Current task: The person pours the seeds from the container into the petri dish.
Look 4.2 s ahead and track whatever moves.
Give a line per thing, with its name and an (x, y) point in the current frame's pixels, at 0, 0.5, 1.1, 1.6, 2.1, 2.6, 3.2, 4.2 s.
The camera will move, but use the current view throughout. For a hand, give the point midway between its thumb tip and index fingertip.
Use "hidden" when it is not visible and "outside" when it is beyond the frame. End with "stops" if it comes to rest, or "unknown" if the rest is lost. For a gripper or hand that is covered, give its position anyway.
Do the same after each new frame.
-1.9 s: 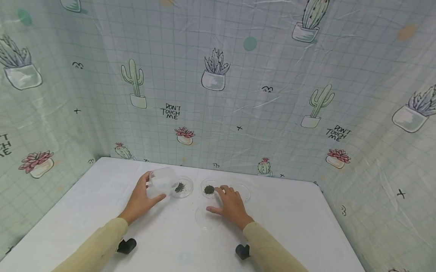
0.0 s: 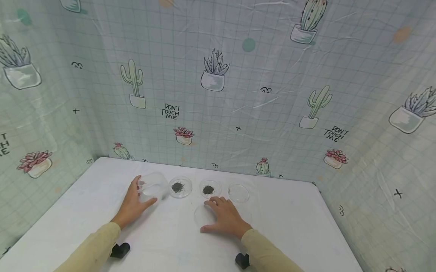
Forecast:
clear petri dish lid: (206, 216) (206, 216) (207, 214) (208, 210) (210, 207) (212, 203) (213, 199) (211, 194)
left hand: (145, 187) (144, 187) (144, 187) (143, 185) (146, 183) (151, 183) (154, 183) (147, 185)
right hand: (201, 217) (202, 217) (202, 214) (203, 210) (205, 207) (208, 202) (208, 199) (207, 196)

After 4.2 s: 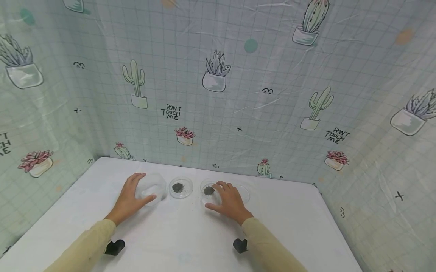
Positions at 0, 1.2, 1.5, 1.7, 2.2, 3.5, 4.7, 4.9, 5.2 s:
right hand: (207, 196) (207, 192) (208, 191) (207, 190) (206, 190) (206, 189) (221, 189) (224, 189) (228, 190)

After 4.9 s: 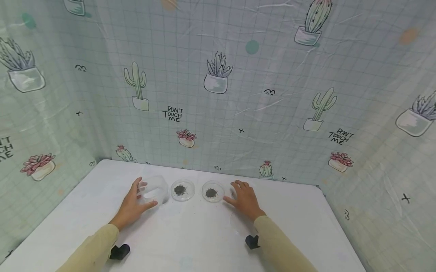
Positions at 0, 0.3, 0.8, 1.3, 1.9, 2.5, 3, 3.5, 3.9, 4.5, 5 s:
translucent plastic seed container: (155, 190) (155, 188) (155, 186) (158, 184) (161, 184) (165, 183) (169, 182) (175, 181) (179, 181) (183, 180) (186, 180)
left hand: (147, 189) (148, 188) (148, 185) (151, 183) (155, 182) (159, 181) (163, 181) (169, 179) (174, 179) (178, 179) unknown
right hand: (226, 191) (230, 192) (234, 193) (238, 194) (243, 196) stops

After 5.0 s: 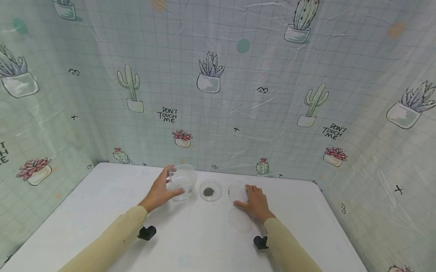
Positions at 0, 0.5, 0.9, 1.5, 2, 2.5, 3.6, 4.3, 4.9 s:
translucent plastic seed container: (182, 180) (185, 180) (188, 180) (190, 180) (192, 179) (195, 179) (202, 179) (207, 180) (209, 180)

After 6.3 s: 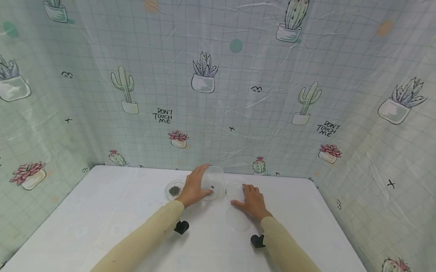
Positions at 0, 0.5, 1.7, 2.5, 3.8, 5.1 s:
translucent plastic seed container: (213, 181) (215, 182) (221, 182) (224, 183) (228, 184) (230, 183)
left hand: (210, 178) (213, 178) (224, 181) (227, 183) (230, 183) (232, 183)

